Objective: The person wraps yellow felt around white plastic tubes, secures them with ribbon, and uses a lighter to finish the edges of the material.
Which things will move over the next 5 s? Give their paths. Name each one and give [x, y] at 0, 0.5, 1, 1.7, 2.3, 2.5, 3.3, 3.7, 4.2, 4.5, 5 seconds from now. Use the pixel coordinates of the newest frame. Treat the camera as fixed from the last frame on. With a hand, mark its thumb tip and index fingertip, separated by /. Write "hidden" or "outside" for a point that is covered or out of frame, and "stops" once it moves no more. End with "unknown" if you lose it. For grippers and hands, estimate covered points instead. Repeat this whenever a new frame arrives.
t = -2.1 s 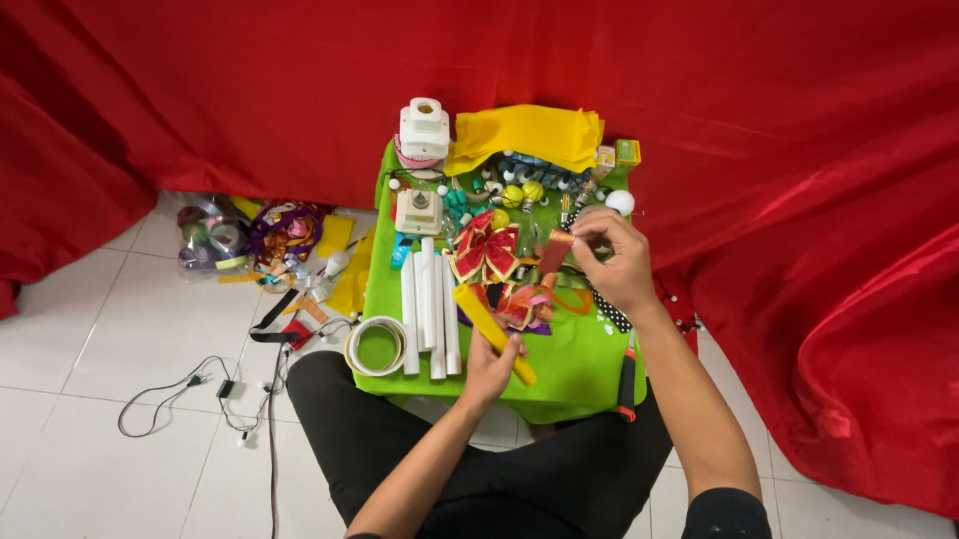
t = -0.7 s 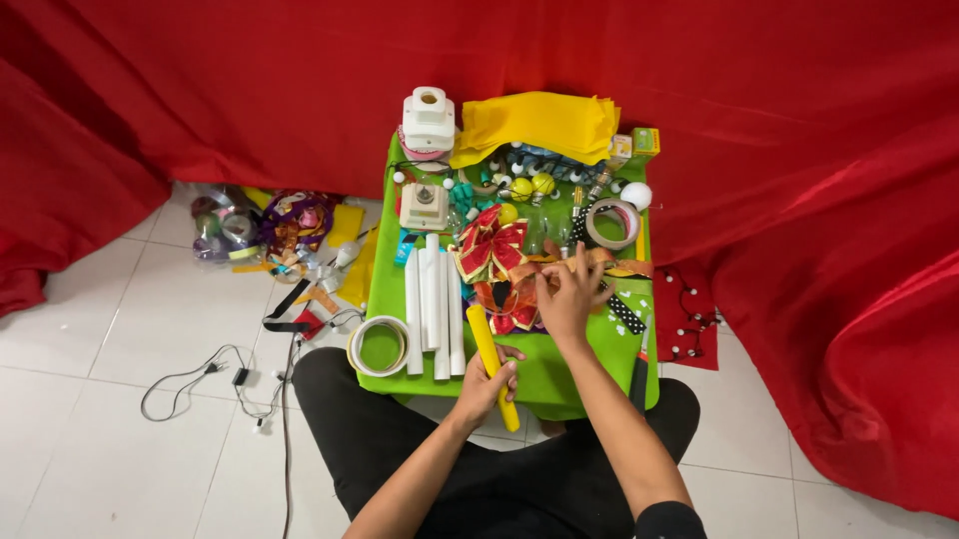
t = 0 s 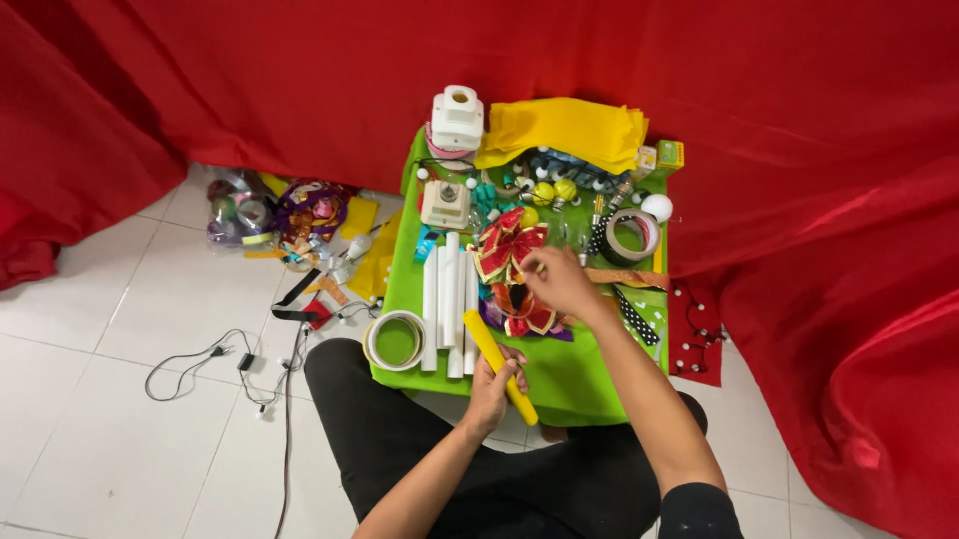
yellow felt-covered tube: [501, 368] [502, 365] [500, 366] [498, 363] [497, 360] [497, 361] [545, 373] [533, 399] [527, 409] [496, 393] [532, 441]
pink ribbon: [564, 304] [564, 304] [564, 304] [522, 316] [540, 307] [576, 310] [638, 425] [578, 481] [625, 430] [568, 484] [568, 414]
left hand: [514, 359]/[508, 356] [515, 358]/[510, 356] [515, 358]/[511, 357] [512, 355]/[507, 353] [516, 356]/[506, 351] [518, 355]/[505, 351] [542, 339]/[552, 355] [560, 395]/[546, 390] [558, 432]/[536, 423] [527, 416]/[501, 414] [552, 473]/[555, 475]
right hand: [526, 280]/[523, 271] [487, 305]/[503, 304] [495, 303]/[504, 304] [507, 298]/[513, 295] [572, 287]/[572, 287] [623, 285]/[621, 287] [670, 428]/[653, 411] [590, 483]/[596, 488] [663, 424]/[654, 419] [650, 490]/[638, 486] [579, 380]/[555, 366]

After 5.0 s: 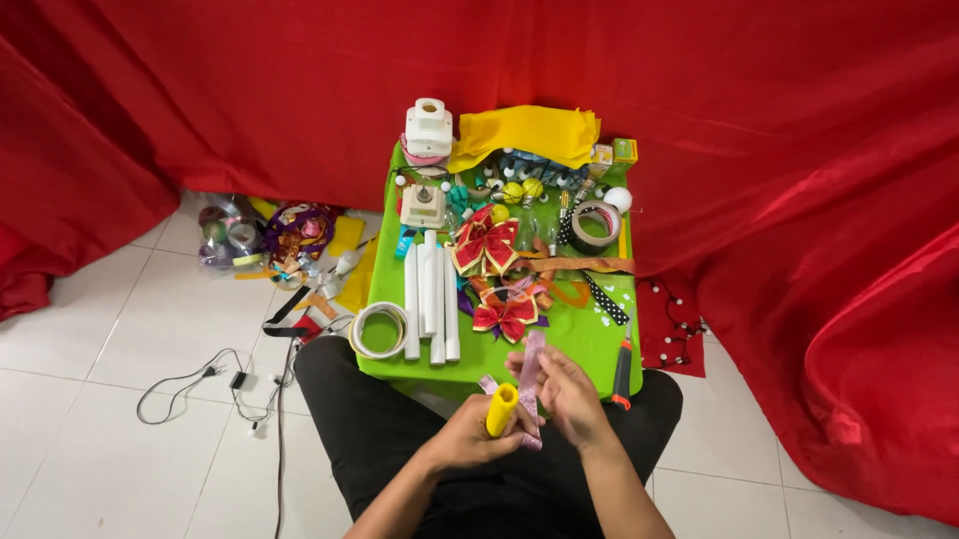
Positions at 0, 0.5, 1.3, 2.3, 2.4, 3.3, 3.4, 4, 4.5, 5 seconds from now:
yellow felt-covered tube: [501, 412] [460, 384] [504, 378] [493, 314] [503, 331] [508, 359] [512, 362] [515, 358] stops
pink ribbon: [530, 382] [542, 399] [557, 381] [544, 358] [540, 357] [558, 372] [555, 378] [544, 381] [543, 383] [542, 358]
left hand: [521, 440]/[523, 440] [494, 394]/[475, 397] [508, 364]/[528, 354] [482, 322]/[477, 299] [497, 341]/[490, 321] [519, 349]/[524, 319] [522, 351]/[526, 320] [530, 359]/[529, 327] stops
right hand: [546, 360]/[524, 351] [585, 354]/[575, 344] [588, 346]/[589, 345] [572, 304]/[573, 305] [576, 295]/[578, 299] [580, 316]/[582, 312] [556, 332]/[560, 321] [536, 327]/[539, 323] [534, 324]/[541, 320] [536, 326]/[540, 294]

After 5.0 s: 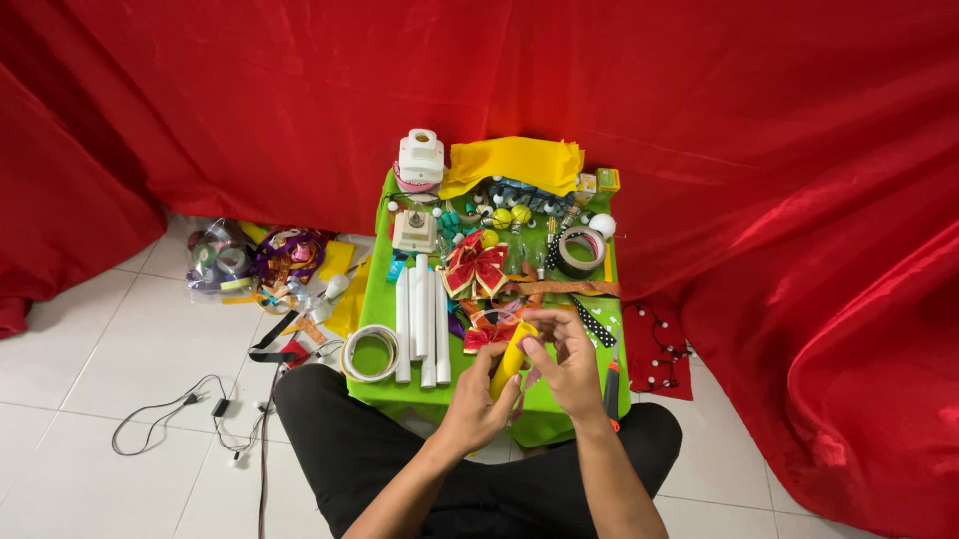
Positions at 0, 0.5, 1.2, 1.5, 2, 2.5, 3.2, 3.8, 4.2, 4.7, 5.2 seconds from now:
yellow felt-covered tube: [506, 371] [499, 388] [497, 387] [500, 390] [510, 368] [511, 366] [494, 382] [487, 375] [491, 380] [504, 389] [526, 393]
pink ribbon: [532, 377] [511, 391] [508, 388] [521, 367] [533, 363] [535, 358] [532, 351] [533, 347] [529, 343] [519, 340] [511, 368]
left hand: [517, 382]/[514, 351] [520, 346]/[525, 353] [516, 344]/[523, 357] [509, 338]/[526, 354] [519, 383]/[514, 356] [515, 382]/[512, 354] [511, 393]/[506, 357] [495, 373]/[502, 349] [492, 373]/[505, 349] [498, 374]/[505, 365] [489, 361]/[494, 342]
right hand: [526, 345]/[530, 314] [525, 347]/[526, 325] [524, 341]/[526, 327] [523, 336]/[526, 324] [532, 337]/[536, 309] [533, 333]/[527, 315] [533, 349]/[531, 349] [534, 350]/[533, 351] [528, 348]/[525, 349] [527, 348]/[533, 356] [518, 367]/[533, 372]

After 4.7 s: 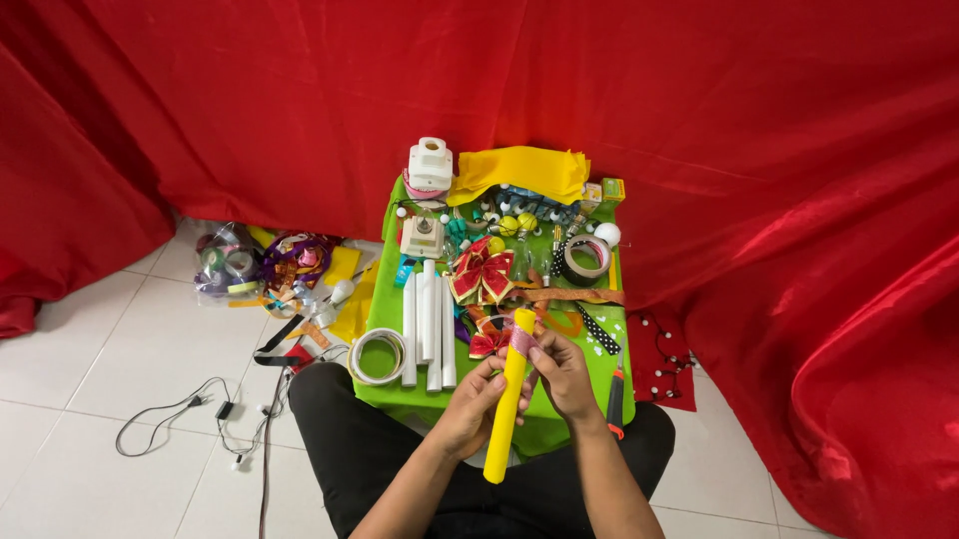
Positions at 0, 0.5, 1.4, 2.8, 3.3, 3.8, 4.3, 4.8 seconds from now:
yellow felt-covered tube: [509, 394] [531, 398] [536, 412] [531, 397] [532, 393] [533, 401] [530, 367] [528, 360]
pink ribbon: [524, 346] [516, 372] [515, 378] [516, 373] [519, 373] [516, 380] [526, 348] [527, 342]
left hand: [503, 379]/[510, 370] [494, 365]/[499, 347] [500, 362]/[510, 341] [502, 356]/[505, 334] [504, 357]/[507, 328] [495, 364]/[507, 329] [537, 412]/[522, 371] [534, 411]/[533, 373]
right hand: [532, 354]/[538, 362] [524, 372]/[538, 376] [531, 378]/[552, 382] [524, 367]/[544, 376] [526, 365]/[543, 376] [532, 371]/[547, 375] [537, 352]/[550, 360] [542, 349]/[550, 352]

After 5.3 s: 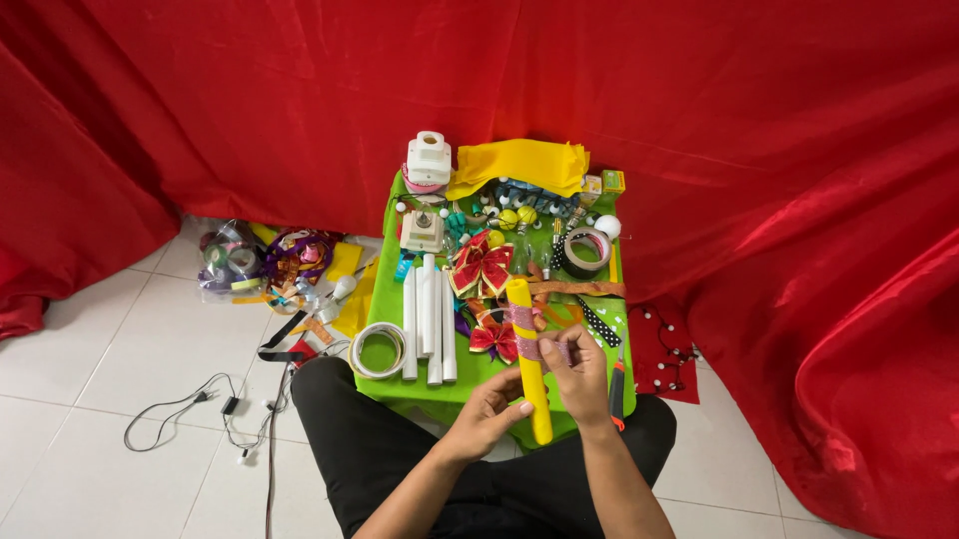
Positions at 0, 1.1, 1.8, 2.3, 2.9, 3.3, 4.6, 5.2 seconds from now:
pink ribbon: [527, 343] [525, 332] [530, 331] [529, 330] [536, 321] [518, 331] [508, 354] [508, 360]
left hand: [530, 411]/[539, 372] [513, 390]/[533, 366] [516, 389]/[539, 370] [517, 386]/[540, 370] [515, 379]/[546, 376] [494, 345]/[509, 330] [489, 345]/[491, 326] [481, 351]/[488, 329]
right hand: [545, 348]/[555, 352] [542, 347]/[554, 354] [543, 349]/[557, 355] [546, 349]/[558, 357] [544, 345]/[559, 351] [528, 359]/[549, 365] [535, 361]/[558, 370] [534, 364]/[549, 373]

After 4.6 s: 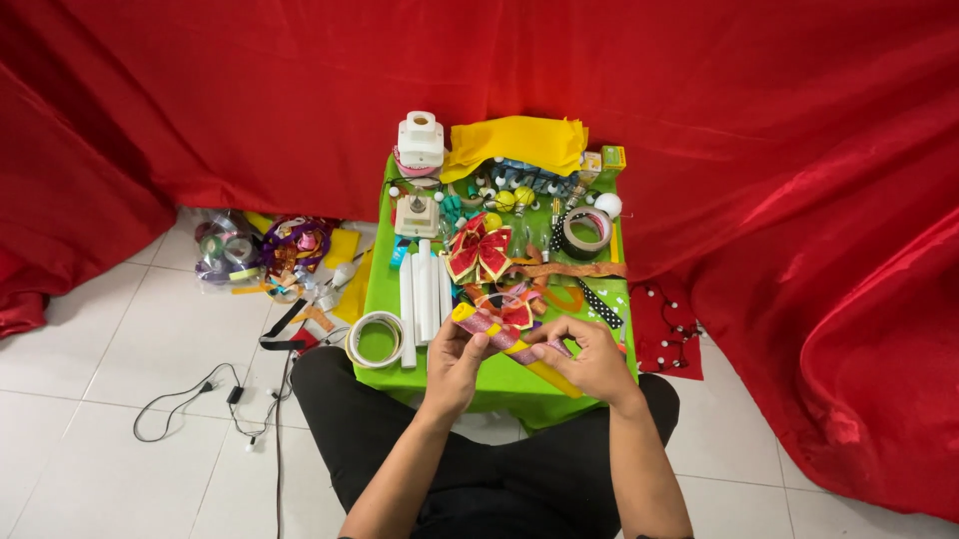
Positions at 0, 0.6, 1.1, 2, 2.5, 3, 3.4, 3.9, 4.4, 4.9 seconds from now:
yellow felt-covered tube: [517, 349] [518, 356] [510, 352] [510, 353] [509, 353] [501, 346] [503, 353] [500, 353] stops
left hand: [485, 332]/[487, 312] [477, 338]/[484, 315] [485, 343]/[484, 300] [487, 343]/[487, 323] [485, 348]/[490, 317] [492, 336]/[489, 317] [492, 343]/[487, 311] [487, 351]/[484, 316] [496, 353]/[493, 327] [494, 355]/[484, 312]
right hand: [532, 347]/[555, 356] [532, 350]/[547, 358] [521, 358]/[534, 357] [531, 348]/[543, 355] [539, 350]/[551, 352] [521, 354]/[533, 355] [528, 351]/[537, 354] [531, 355]/[545, 360] [514, 364]/[530, 365] [523, 354]/[537, 357]

